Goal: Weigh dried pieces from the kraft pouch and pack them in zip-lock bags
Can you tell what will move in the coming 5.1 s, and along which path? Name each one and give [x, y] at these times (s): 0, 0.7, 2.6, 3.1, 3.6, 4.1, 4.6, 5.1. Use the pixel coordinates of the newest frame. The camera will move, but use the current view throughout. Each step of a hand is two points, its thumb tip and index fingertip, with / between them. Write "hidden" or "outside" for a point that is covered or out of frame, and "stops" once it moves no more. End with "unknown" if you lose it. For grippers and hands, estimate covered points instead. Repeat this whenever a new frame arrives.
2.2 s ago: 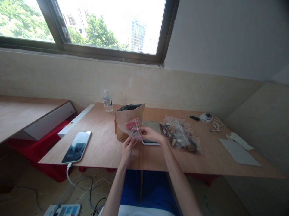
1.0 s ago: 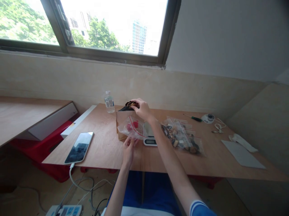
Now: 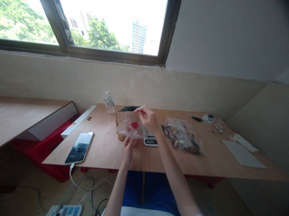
clear zip-lock bag with red seal: [131, 129] [140, 134] [106, 133] [108, 139] stops
left hand: [134, 138]/[133, 133] [134, 140]/[132, 129] [101, 136]/[95, 137] [94, 119]/[93, 115] unknown
right hand: [139, 113]/[134, 113] [132, 140]/[131, 142] [139, 142]/[135, 141] [151, 153]/[148, 154] [165, 156]/[162, 156] [184, 137]/[181, 132] [179, 135]/[182, 131] [183, 130]/[183, 132]

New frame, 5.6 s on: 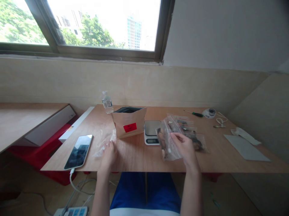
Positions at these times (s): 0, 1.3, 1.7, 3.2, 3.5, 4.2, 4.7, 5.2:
clear zip-lock bag with red seal: [169, 140] [151, 155] [152, 155] [147, 137] [142, 137] [138, 137] [134, 135] [130, 135]
dark brown dried pieces: hidden hidden hidden hidden hidden hidden [140, 124] [131, 102]
left hand: [115, 149]/[115, 142] [145, 141]/[143, 147] [145, 140]/[143, 146] [136, 139]/[142, 134] [135, 138]/[136, 133] unknown
right hand: [170, 134]/[169, 135] [146, 142]/[147, 144] [145, 143]/[147, 145] [162, 132]/[162, 129] [148, 130]/[145, 125] [136, 138]/[132, 134] [137, 126]/[136, 121] [130, 102]/[129, 98]

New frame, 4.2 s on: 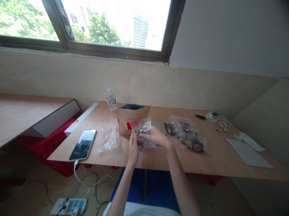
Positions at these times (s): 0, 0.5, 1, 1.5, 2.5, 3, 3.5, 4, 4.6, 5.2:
clear zip-lock bag with red seal: [142, 133] [138, 132] [134, 131] [132, 130] [133, 129] [132, 129] [130, 126] [128, 126] [129, 126] [130, 129]
dark brown dried pieces: hidden [143, 121] [136, 100] hidden hidden hidden hidden hidden hidden hidden
brown dried slice: hidden hidden hidden hidden hidden hidden [138, 115] [135, 105] hidden hidden
right hand: [139, 135]/[136, 130] [141, 123]/[140, 119] [135, 100]/[134, 96] [132, 107]/[130, 100] [136, 136]/[135, 125] unknown

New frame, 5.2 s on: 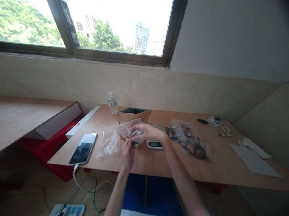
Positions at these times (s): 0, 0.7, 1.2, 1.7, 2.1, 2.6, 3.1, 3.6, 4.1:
clear zip-lock bag with red seal: [131, 133] [130, 131] [129, 130] [129, 130] [129, 128] [132, 129] [130, 130] [132, 126] [124, 127]
thin dark dried slice: hidden hidden hidden hidden hidden hidden hidden [136, 127] [141, 107]
left hand: [130, 139]/[133, 134] [125, 137]/[131, 131] [123, 137]/[128, 132] [127, 139]/[129, 130] [131, 139]/[131, 134] [133, 138]/[133, 138] [131, 138]/[131, 140] [128, 137]/[129, 136] [122, 136]/[123, 134]
right hand: [133, 139]/[129, 133] [134, 132]/[131, 130] [141, 115]/[139, 111] [139, 110]/[137, 101] [138, 122]/[134, 121] [134, 138]/[133, 136] [134, 136]/[132, 134] [136, 130]/[134, 129] [144, 106]/[144, 106]

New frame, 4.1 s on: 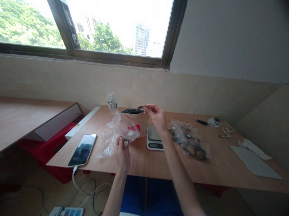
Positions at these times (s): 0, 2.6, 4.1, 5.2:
clear zip-lock bag with red seal: [124, 128] [138, 133] [117, 130] [139, 133]
dark dried pieces: hidden [132, 140] [137, 112] hidden
left hand: [122, 138]/[123, 136] [127, 139]/[126, 139] [112, 140]/[111, 140] [127, 139]/[122, 135]
right hand: [144, 108]/[144, 107] [133, 143]/[132, 140] [136, 111]/[132, 111] [150, 118]/[149, 119]

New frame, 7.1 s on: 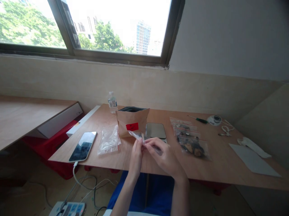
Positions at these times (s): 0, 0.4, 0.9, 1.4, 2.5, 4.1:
clear zip-lock bag with red seal: [141, 140] [141, 143] [138, 143] [150, 138] [132, 137] [127, 138]
left hand: [142, 138]/[146, 141] [143, 140]/[146, 142] [141, 140]/[142, 146] [149, 146]/[148, 154] [127, 139]/[134, 133] [117, 137]/[127, 134]
right hand: [148, 145]/[144, 147] [146, 144]/[145, 144] [143, 142]/[142, 146] [162, 133]/[161, 135] [133, 138]/[129, 128] [134, 128]/[134, 121]

